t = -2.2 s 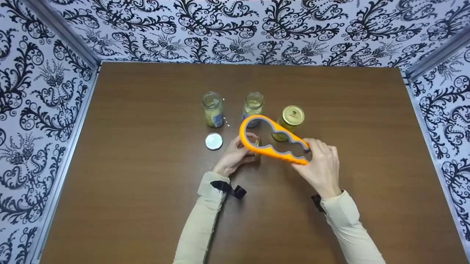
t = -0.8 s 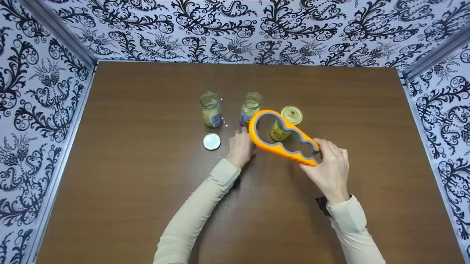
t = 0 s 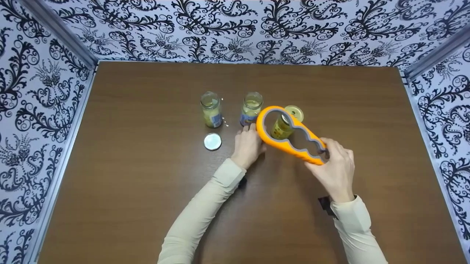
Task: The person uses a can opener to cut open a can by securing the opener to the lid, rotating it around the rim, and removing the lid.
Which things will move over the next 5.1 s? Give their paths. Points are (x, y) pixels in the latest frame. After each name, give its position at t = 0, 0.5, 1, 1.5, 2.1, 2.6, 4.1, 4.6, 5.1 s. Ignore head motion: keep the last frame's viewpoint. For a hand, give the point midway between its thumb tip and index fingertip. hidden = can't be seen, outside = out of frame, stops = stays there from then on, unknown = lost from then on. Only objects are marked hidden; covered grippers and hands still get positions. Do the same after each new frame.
orange and grey jar opener: (292, 136) (301, 132) (306, 130) (309, 130) (303, 131) (288, 132) (276, 150) (280, 163) (290, 141)
glass jar with yellow contents and yellow label: (284, 127) (284, 127) (286, 125) (286, 125) (283, 137) (282, 143) hidden hidden (282, 151)
gold printed jar lid with white underside: (294, 114) (294, 114) (292, 114) (293, 116) (290, 129) (288, 135) (278, 150) (282, 161) (291, 141)
left hand: (262, 142) (278, 136) (287, 127) (289, 132) (286, 144) (286, 146) unknown
right hand: (314, 152) (324, 151) (327, 149) (330, 150) (328, 148) (315, 143) (311, 147) (306, 145) (318, 144)

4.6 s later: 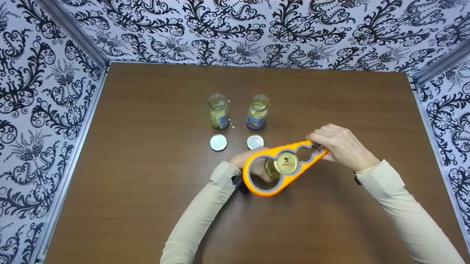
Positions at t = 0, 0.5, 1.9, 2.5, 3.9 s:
orange and grey jar opener: (285, 165) (296, 144) (324, 117) (323, 118) (321, 124)
glass jar with yellow contents and yellow label: hidden (287, 153) (292, 123) (295, 117) (295, 117)
gold printed jar lid with white underside: (287, 163) (297, 144) (324, 117) (323, 118) (321, 124)
right hand: (311, 148) (324, 148) (341, 147) (341, 148) (338, 153)

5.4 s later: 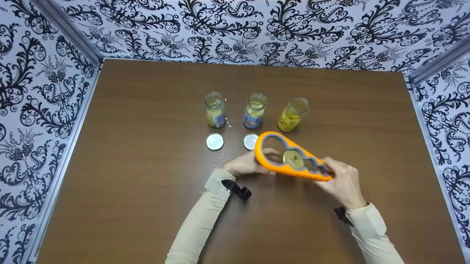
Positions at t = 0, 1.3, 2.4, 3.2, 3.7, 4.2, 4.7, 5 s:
orange and grey jar opener: (293, 158) (279, 161) (286, 161) (297, 157) (298, 155) (300, 155) (311, 154) (316, 155)
gold printed jar lid with white underside: (293, 159) (280, 162) (282, 160) (290, 151) (293, 149) (294, 147) (289, 145) (289, 145)
left hand: (278, 167) (274, 161) (285, 161) (296, 157) (296, 149) (294, 148) (286, 144) (274, 146)
right hand: (317, 173) (305, 171) (314, 167) (324, 166) (324, 165) (325, 166) (335, 169) (342, 170)

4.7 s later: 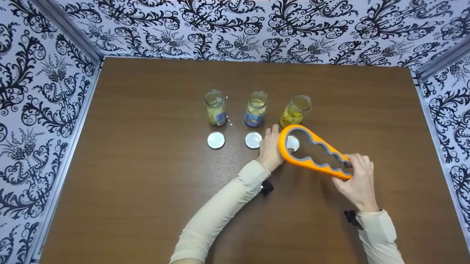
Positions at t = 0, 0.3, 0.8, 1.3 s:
orange and grey jar opener: (314, 153) (319, 153) (309, 159) (287, 171)
left hand: (289, 143) (276, 144) (247, 139) (234, 137)
right hand: (339, 168) (346, 169) (338, 174) (317, 179)

